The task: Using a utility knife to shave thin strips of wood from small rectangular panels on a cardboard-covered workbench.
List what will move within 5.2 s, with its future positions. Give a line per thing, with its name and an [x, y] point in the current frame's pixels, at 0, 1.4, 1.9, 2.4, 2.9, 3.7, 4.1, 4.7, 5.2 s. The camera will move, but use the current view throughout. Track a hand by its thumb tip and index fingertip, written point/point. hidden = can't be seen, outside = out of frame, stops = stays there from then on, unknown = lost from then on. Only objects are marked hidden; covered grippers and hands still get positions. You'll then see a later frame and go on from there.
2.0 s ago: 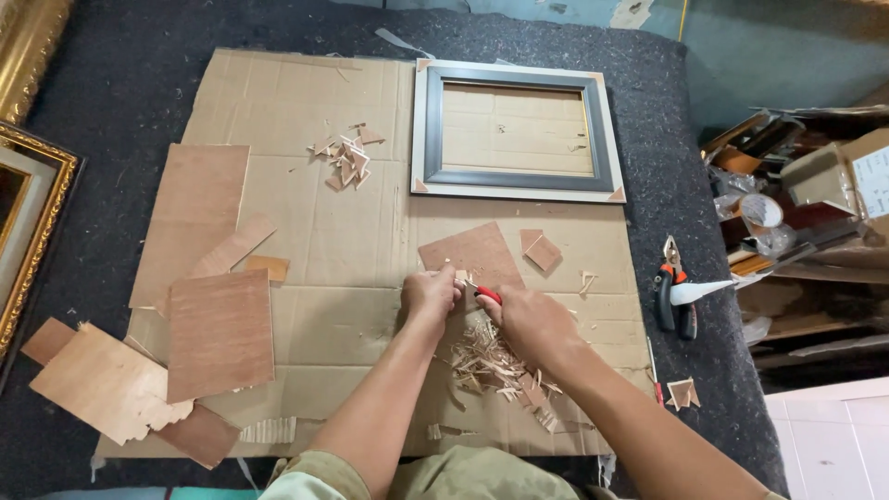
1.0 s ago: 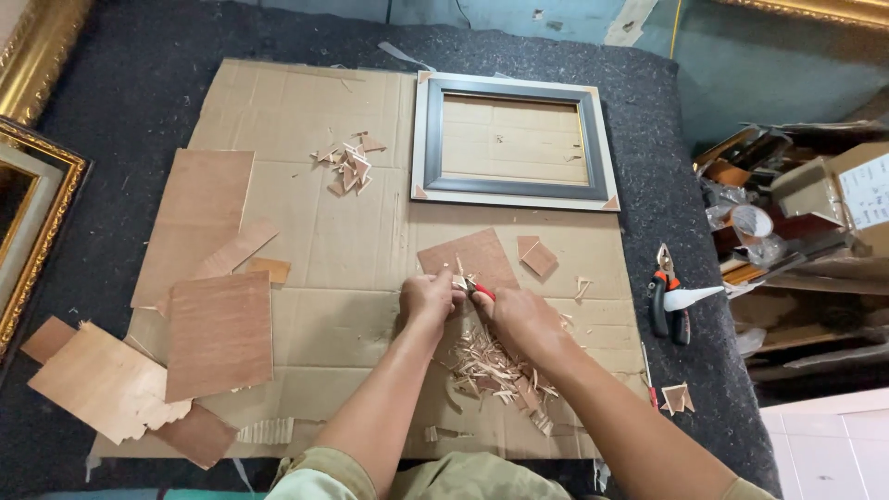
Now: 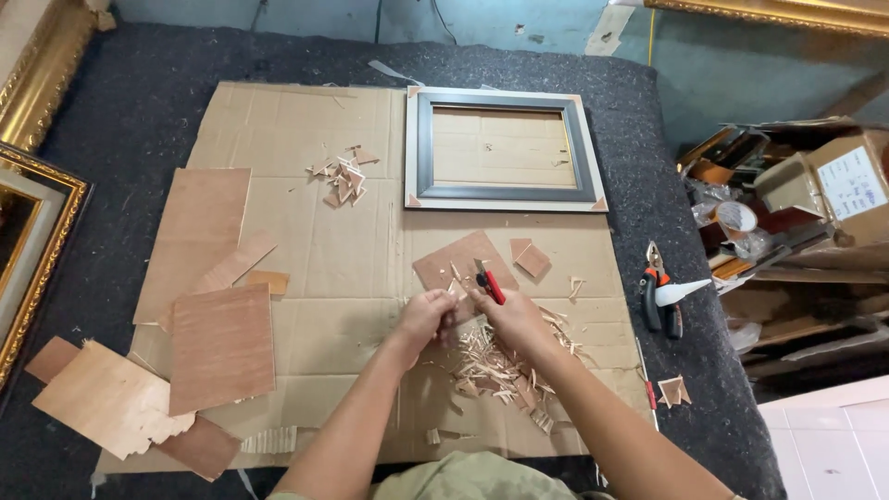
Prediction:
red utility knife: [492, 286] [475, 301] [495, 317] [492, 303] [538, 360] [564, 369] [604, 341] [579, 286] [577, 286]
small triangular plywood piece: [457, 292] [455, 297] [457, 291] [467, 284] [508, 327] [518, 354] [493, 375] [484, 359] [434, 313]
left hand: [460, 299]/[456, 311] [449, 294]/[453, 303] [448, 288]/[454, 301] [456, 279]/[462, 300] [507, 314]/[501, 340] [525, 366]/[524, 393] [482, 394]/[500, 386] [474, 375]/[476, 383] [418, 334]/[431, 336]
right hand: [472, 295]/[484, 315] [475, 307]/[491, 317] [481, 289]/[481, 316] [494, 311]/[493, 341] [537, 320]/[518, 363] [535, 365]/[552, 384] [586, 345]/[599, 376] [582, 293]/[592, 303] [579, 293]/[587, 305]

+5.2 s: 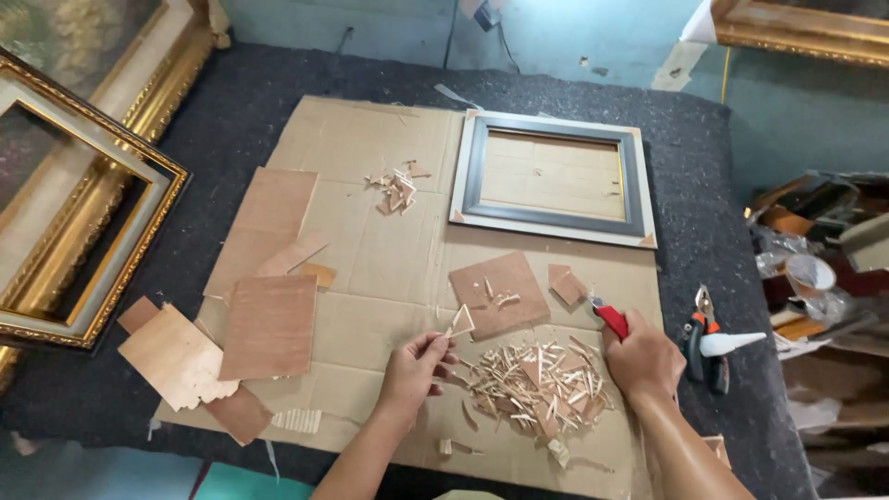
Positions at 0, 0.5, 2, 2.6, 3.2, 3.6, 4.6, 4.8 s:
red utility knife: [611, 318] [610, 317] [608, 317] [609, 317] [609, 318] [613, 318] [500, 284] [501, 284]
small triangular plywood piece: [461, 322] [409, 210] [482, 309] [467, 251] [491, 283] stops
left hand: [443, 340]/[455, 344] [395, 228]/[406, 233] [486, 328]/[485, 296] [469, 258]/[475, 241] [491, 290]/[484, 263] [484, 299]/[484, 293] stops
right hand: [612, 325]/[620, 339] [608, 320]/[614, 334] [604, 319]/[615, 339] [607, 319]/[618, 341] [602, 327]/[620, 337] [607, 326]/[622, 337] [482, 288]/[492, 291] [479, 287]/[489, 293]

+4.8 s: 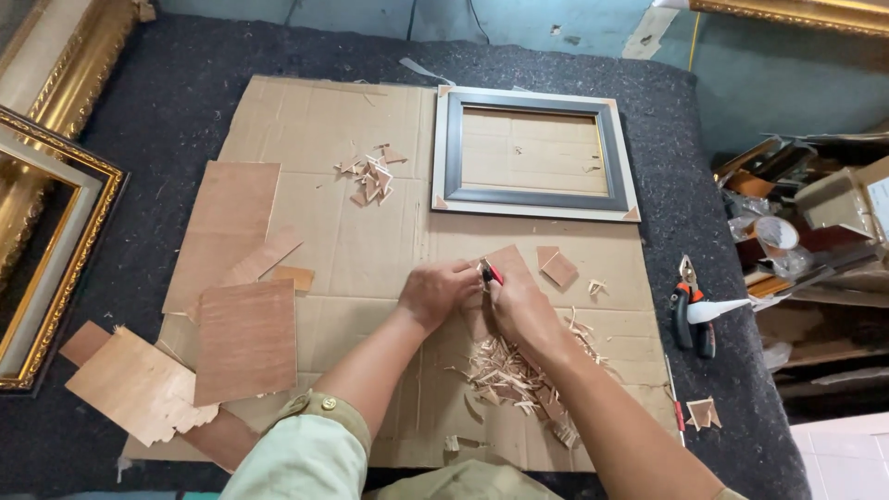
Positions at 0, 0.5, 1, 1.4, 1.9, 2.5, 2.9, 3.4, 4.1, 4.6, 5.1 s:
red utility knife: [495, 275] [491, 277] [500, 300] [511, 323] [534, 323] [565, 350] [589, 358] [641, 328] stops
small triangular plywood piece: [481, 275] [480, 271] [482, 275] [482, 272] [480, 278] [507, 357] [468, 357] [400, 263] hidden hidden hidden
left hand: [479, 290]/[476, 282] [481, 285]/[476, 276] [481, 286]/[474, 280] [478, 288]/[476, 282] [481, 301]/[481, 288] [506, 368]/[487, 355] [472, 352]/[447, 349] [393, 280]/[392, 284] [380, 277]/[389, 268] [451, 342]/[453, 350] [561, 293]/[543, 265]
right hand: [473, 281]/[481, 285] [486, 297]/[499, 308] [492, 314]/[511, 329] [506, 334]/[517, 347] [529, 332]/[524, 355] [535, 350]/[547, 365] [565, 350]/[555, 350] [613, 321]/[623, 334] [617, 317]/[620, 328] [616, 316]/[623, 328] [616, 321]/[616, 330]

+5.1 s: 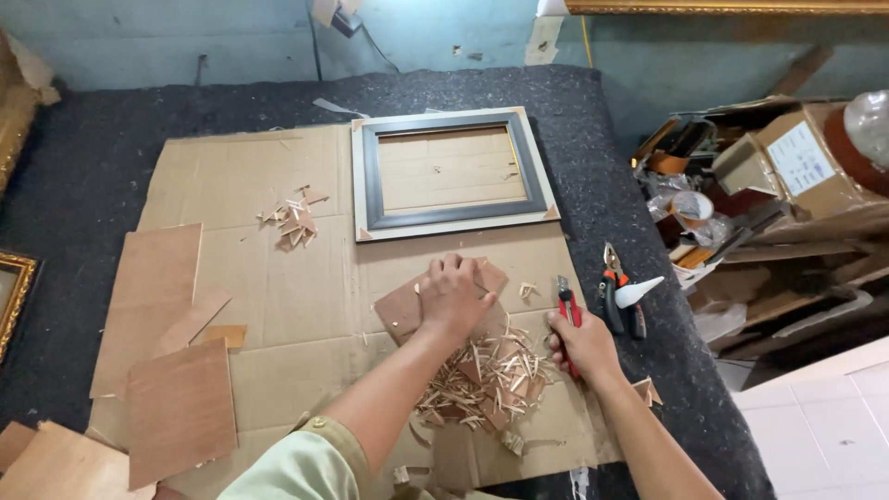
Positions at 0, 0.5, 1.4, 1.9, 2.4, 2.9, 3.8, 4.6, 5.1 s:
red utility knife: [569, 314] [568, 314] [483, 291] [484, 291] [483, 292] [483, 293] [481, 297] [431, 296] [428, 294]
small square plywood piece: [492, 278] [493, 276] [438, 283] [439, 290] [441, 313] [451, 318] [432, 297] [421, 294] [423, 294]
left hand: [493, 300]/[472, 276] [487, 293]/[481, 267] [442, 299]/[436, 287] [440, 310]/[441, 292] [441, 326]/[438, 322] [437, 341]/[441, 339] [421, 315]/[419, 309] [427, 307]/[421, 306] [428, 308]/[422, 305]
right hand: [547, 318]/[550, 326] [547, 318]/[549, 327] [467, 316]/[485, 325] [465, 313]/[483, 319] [467, 315]/[485, 320] [462, 319]/[482, 328] [464, 318]/[485, 326] [423, 307]/[436, 307] [421, 302]/[436, 304]

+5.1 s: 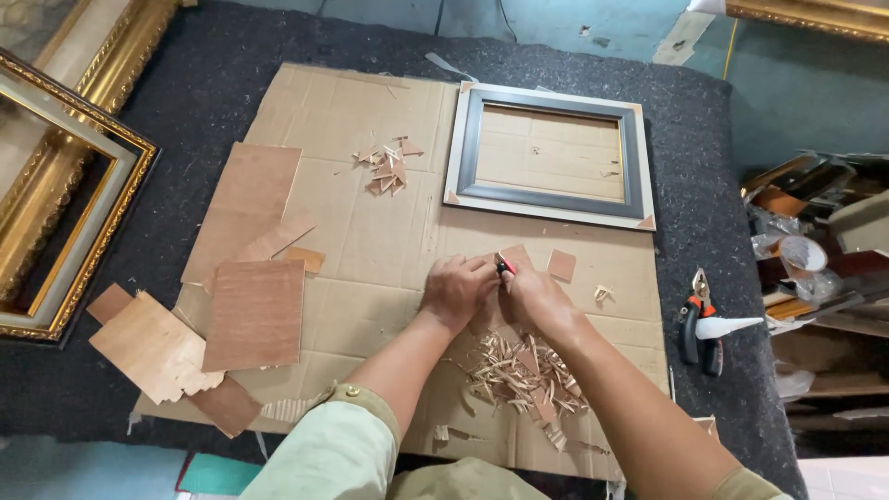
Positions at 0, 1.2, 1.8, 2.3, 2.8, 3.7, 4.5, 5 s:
red utility knife: [506, 268] [531, 305] [540, 321] [536, 322] [544, 322] [507, 264] [528, 310] [551, 337]
small square plywood piece: [492, 268] [505, 275] [507, 269] [507, 276] [511, 276] [496, 263] [508, 272] [513, 273]
left hand: [496, 282]/[492, 277] [497, 280]/[492, 273] [507, 283]/[508, 262] [493, 290]/[497, 276] [502, 286]/[499, 284] [499, 277]/[490, 277] [504, 280]/[492, 278] [502, 281]/[497, 275]
right hand: [498, 274]/[509, 280] [529, 316]/[535, 322] [541, 336]/[549, 345] [529, 336]/[540, 348] [533, 331]/[542, 350] [503, 270]/[510, 278] [517, 320]/[531, 336] [542, 348]/[554, 362]

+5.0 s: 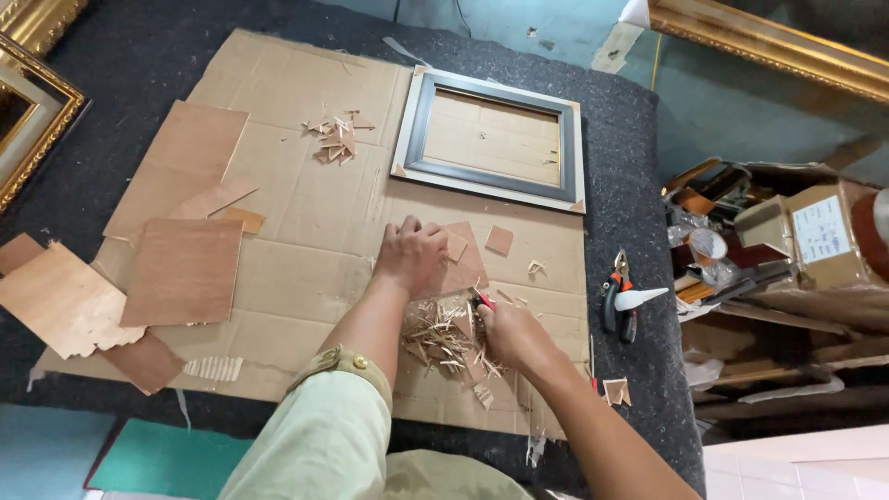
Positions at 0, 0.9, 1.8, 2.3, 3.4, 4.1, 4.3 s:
red utility knife: [483, 301] [464, 278] [492, 271] [460, 254] [438, 279] stops
small square plywood piece: [454, 247] [425, 265] [426, 256] [428, 259] [416, 264] stops
left hand: [444, 254]/[440, 249] [419, 248]/[425, 251] [423, 256]/[423, 261] [432, 264]/[423, 267] [412, 261]/[414, 271] stops
right hand: [474, 309]/[486, 327] [435, 285]/[446, 311] [467, 282]/[472, 294] [438, 264]/[441, 269] [431, 280]/[442, 294] stops

